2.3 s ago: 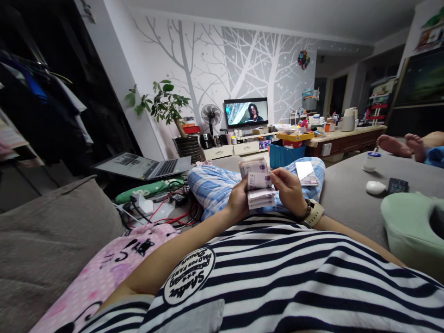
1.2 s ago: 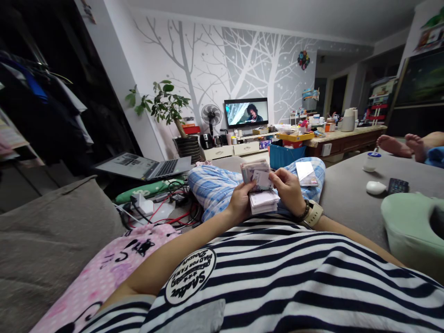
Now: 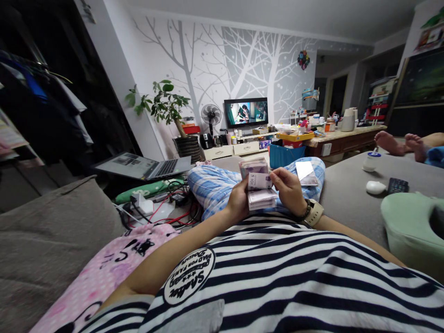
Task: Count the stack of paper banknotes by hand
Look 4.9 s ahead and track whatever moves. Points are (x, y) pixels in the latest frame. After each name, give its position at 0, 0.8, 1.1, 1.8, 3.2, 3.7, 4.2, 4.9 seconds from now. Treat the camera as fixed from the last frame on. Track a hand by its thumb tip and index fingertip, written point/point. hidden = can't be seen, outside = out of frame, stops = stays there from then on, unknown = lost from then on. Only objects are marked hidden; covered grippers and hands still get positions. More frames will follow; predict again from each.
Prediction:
left hand: (254, 170)/(260, 174) (255, 174)/(264, 175) (256, 179)/(258, 178) (252, 173)/(261, 172) (253, 172)/(258, 173) (254, 173)/(261, 172) (259, 180)/(258, 175) (252, 174)/(258, 174)

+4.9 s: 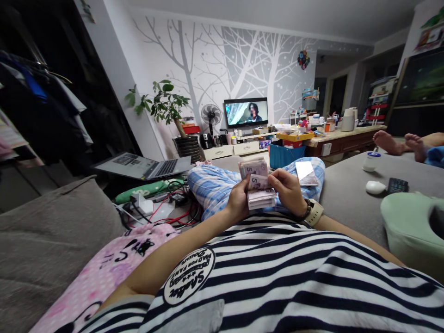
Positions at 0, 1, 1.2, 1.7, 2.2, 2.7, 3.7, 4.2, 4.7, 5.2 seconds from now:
left hand: (252, 174)/(258, 174) (253, 174)/(260, 172) (256, 174)/(259, 175) (259, 179)/(257, 180) (253, 172)/(259, 173) stops

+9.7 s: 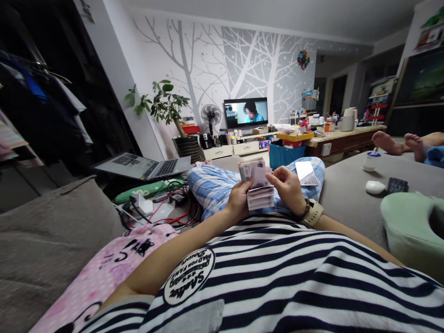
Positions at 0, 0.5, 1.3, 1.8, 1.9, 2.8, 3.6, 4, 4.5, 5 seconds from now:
left hand: (257, 177)/(255, 178) (254, 175)/(258, 175) (253, 173)/(260, 172) stops

